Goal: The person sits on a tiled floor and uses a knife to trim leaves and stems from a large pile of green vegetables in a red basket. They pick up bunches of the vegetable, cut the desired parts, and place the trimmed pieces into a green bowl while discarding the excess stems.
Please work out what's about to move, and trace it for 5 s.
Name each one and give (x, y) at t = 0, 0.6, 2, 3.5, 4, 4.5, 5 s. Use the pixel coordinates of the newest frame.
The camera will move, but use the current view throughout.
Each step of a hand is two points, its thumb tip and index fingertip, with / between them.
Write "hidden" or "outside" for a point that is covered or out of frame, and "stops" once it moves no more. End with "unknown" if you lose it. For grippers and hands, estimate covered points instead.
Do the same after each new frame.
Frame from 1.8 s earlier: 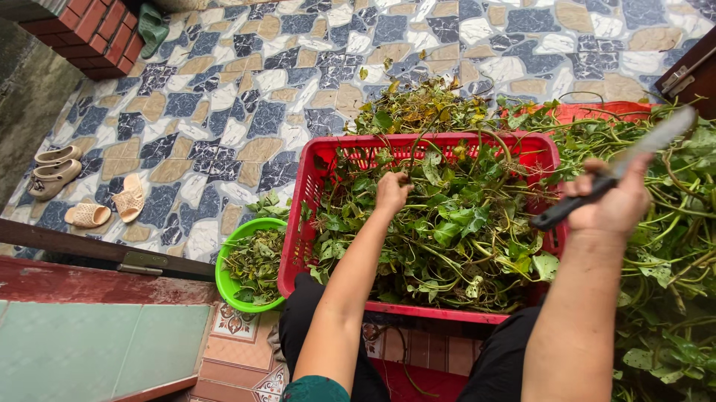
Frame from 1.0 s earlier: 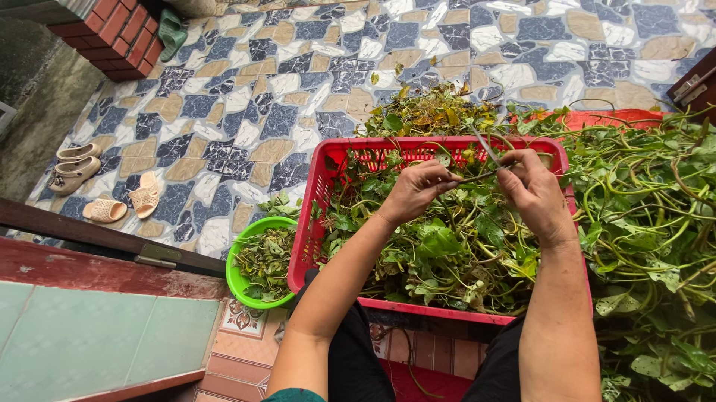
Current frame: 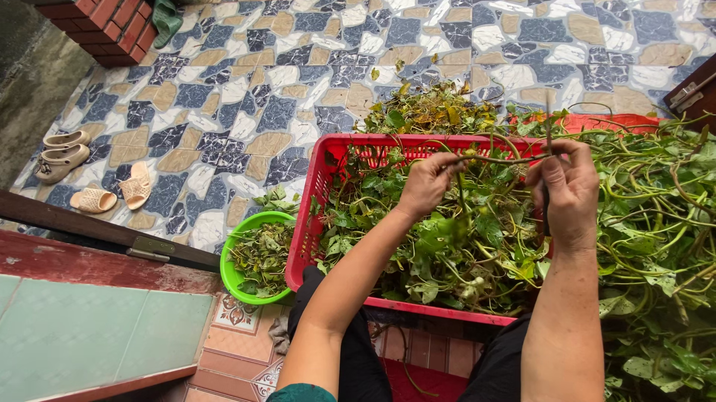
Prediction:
black-handled knife: (547, 165) (502, 169) (571, 180) (553, 148) (654, 134) (483, 182) (490, 177)
long thick vine with sparse leaves: (481, 159) (465, 153) (516, 161) (504, 154) (450, 157) (472, 182) (466, 177)
left hand: (458, 168)/(465, 166) (453, 159)/(455, 157) (446, 203)/(450, 195) (469, 180)/(475, 180) (442, 167)/(453, 174) (449, 168)/(462, 182) (431, 161)/(433, 165)
right hand: (545, 155)/(544, 146) (503, 176)/(505, 158) (589, 144)/(589, 143) (539, 144)/(560, 139) (643, 153)/(658, 142) (478, 189)/(491, 170) (489, 182)/(501, 172)

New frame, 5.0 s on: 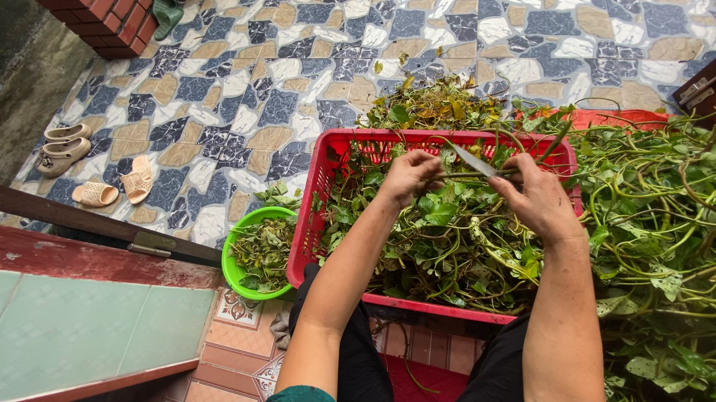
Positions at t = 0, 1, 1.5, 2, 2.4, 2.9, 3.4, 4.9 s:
black-handled knife: (494, 175) (497, 169) (554, 185) (614, 206) (578, 149) (526, 144) (569, 174) (582, 146)
long thick vine with sparse leaves: (470, 175) (508, 168) (551, 168) hidden hidden hidden hidden hidden
thin brownish vine stem: hidden hidden hidden (457, 174) (505, 129) (509, 141) (486, 104) hidden
left hand: (434, 158)/(436, 162) (472, 178)/(477, 181) (439, 133)/(448, 134) (464, 179)/(462, 169) (474, 135)/(468, 134) (502, 158)/(500, 135) (481, 126)/(485, 131) (502, 176)/(506, 178)
right hand: (494, 181)/(506, 171) (490, 170)/(507, 158) (538, 167)/(546, 143) (626, 145)/(672, 137) (583, 132)/(568, 126) (523, 151)/(520, 129) (572, 138)/(580, 112) (572, 137)/(554, 132)

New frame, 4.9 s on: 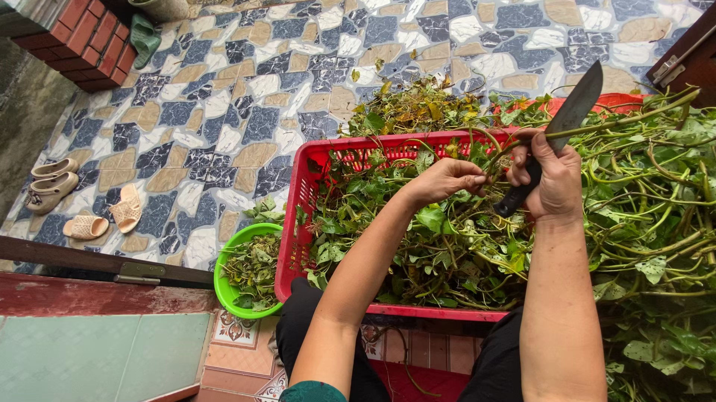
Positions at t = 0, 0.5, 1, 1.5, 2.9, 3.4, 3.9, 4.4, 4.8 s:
black-handled knife: (550, 141) (536, 150) (516, 163) (510, 173) (510, 162) (514, 158) (492, 165) (597, 144) (575, 147)
long bare green vine stem: (582, 130) (564, 134) hidden hidden hidden hidden hidden hidden hidden
thin sprig with yellow-green leaf: hidden hidden (461, 185) (486, 151) (486, 166) (480, 162) (464, 161) (445, 150) (448, 63)
left hand: (480, 175)/(485, 176) (485, 169)/(488, 167) (461, 164)/(462, 171) (480, 155)/(479, 150) (458, 183)/(463, 180) (427, 195)/(422, 197) (450, 161)/(460, 154) (441, 153)/(441, 152) (450, 86)/(453, 47)
right hand: (540, 133)/(523, 129) (531, 137)/(520, 140) (522, 136)/(518, 121) (500, 142)/(498, 147) (498, 157)/(489, 143) (496, 158)/(498, 156) (472, 165)/(475, 164) (590, 151)/(607, 133) (557, 143)/(598, 114)

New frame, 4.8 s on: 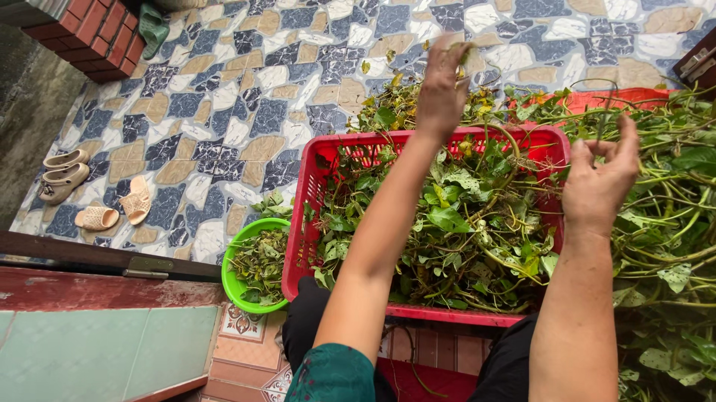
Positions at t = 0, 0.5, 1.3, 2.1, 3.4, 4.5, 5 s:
black-handled knife: (599, 151) (555, 156) (500, 165) (525, 160) (553, 169) (556, 161) (567, 161)
curved leafy vine: hidden hidden (465, 164) (469, 156) (478, 160) (496, 131) (504, 128)
left hand: (467, 83)/(471, 41) (427, 176)/(428, 176) (451, 169)/(455, 171) (430, 186)/(445, 176) (418, 158)/(421, 153) (453, 176)/(452, 180) (443, 199)/(446, 194)
right hand: (579, 146)/(627, 117) (543, 140)/(532, 144) (490, 168)/(497, 168) (506, 165)/(507, 167) (526, 168)/(526, 167) (537, 152)/(540, 154) (549, 148)/(550, 153)

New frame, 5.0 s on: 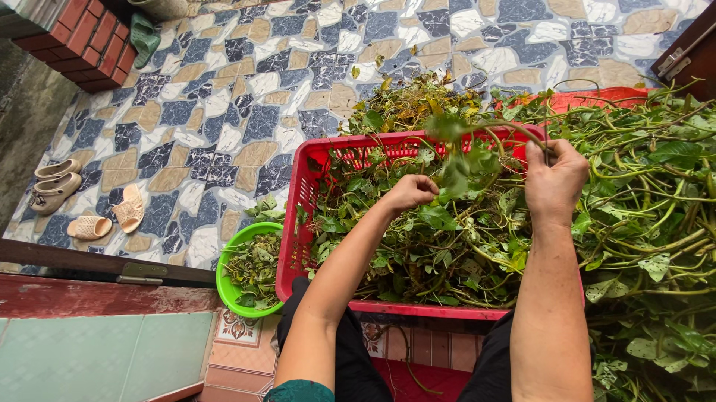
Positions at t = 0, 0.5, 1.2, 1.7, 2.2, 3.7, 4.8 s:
black-handled knife: (547, 156) (631, 164) (542, 146) (499, 156) (612, 147) (572, 195) (481, 191)
small thin vine piece: hidden hidden (430, 153) (467, 134) hidden hidden hidden
branching leafy green vine: hidden hidden hidden hidden hidden (410, 215) (423, 160)
left hand: (433, 198)/(436, 194) (430, 162)/(430, 157) (442, 156)/(424, 154) (449, 114)/(457, 113) (419, 145)/(418, 138) (407, 214)/(399, 206) (380, 164)/(384, 163)
right hand: (530, 144)/(531, 149) (639, 142)/(670, 131) (532, 135)/(526, 128) (508, 137)/(484, 133) (623, 139)/(651, 130) (610, 146)/(648, 136) (470, 178)/(468, 154)

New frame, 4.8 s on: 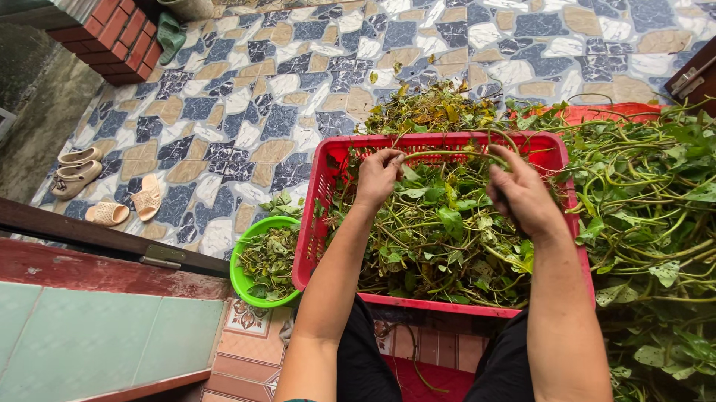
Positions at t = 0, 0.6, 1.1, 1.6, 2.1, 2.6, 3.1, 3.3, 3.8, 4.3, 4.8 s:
black-handled knife: (501, 184) (554, 164) (496, 184) (572, 187) (526, 165) (515, 180) (530, 143) (493, 185) (445, 174) (484, 165) (491, 159)
branching leafy green vine: (445, 154) (465, 177) (465, 167) (464, 207) (475, 158) (475, 162) (475, 163) (456, 122) (441, 118) (455, 139) (480, 167)
left hand: (402, 157)/(405, 157) (434, 177)/(439, 176) (454, 169)/(456, 166) (436, 207)/(438, 204) (441, 168)/(444, 167) (445, 174)/(448, 168) (445, 173)/(448, 171) (417, 153)/(419, 150) (419, 152)/(422, 148) (421, 157)/(426, 151) (453, 176)/(455, 175)
right hand: (492, 171)/(489, 150) (552, 140)/(564, 148) (468, 175)/(463, 175) (584, 136)/(574, 134) (525, 154)/(516, 140) (507, 162)/(510, 133) (525, 150)/(520, 156) (501, 190)/(515, 154) (449, 185)/(439, 165) (481, 172)/(476, 152) (498, 160)/(505, 154)

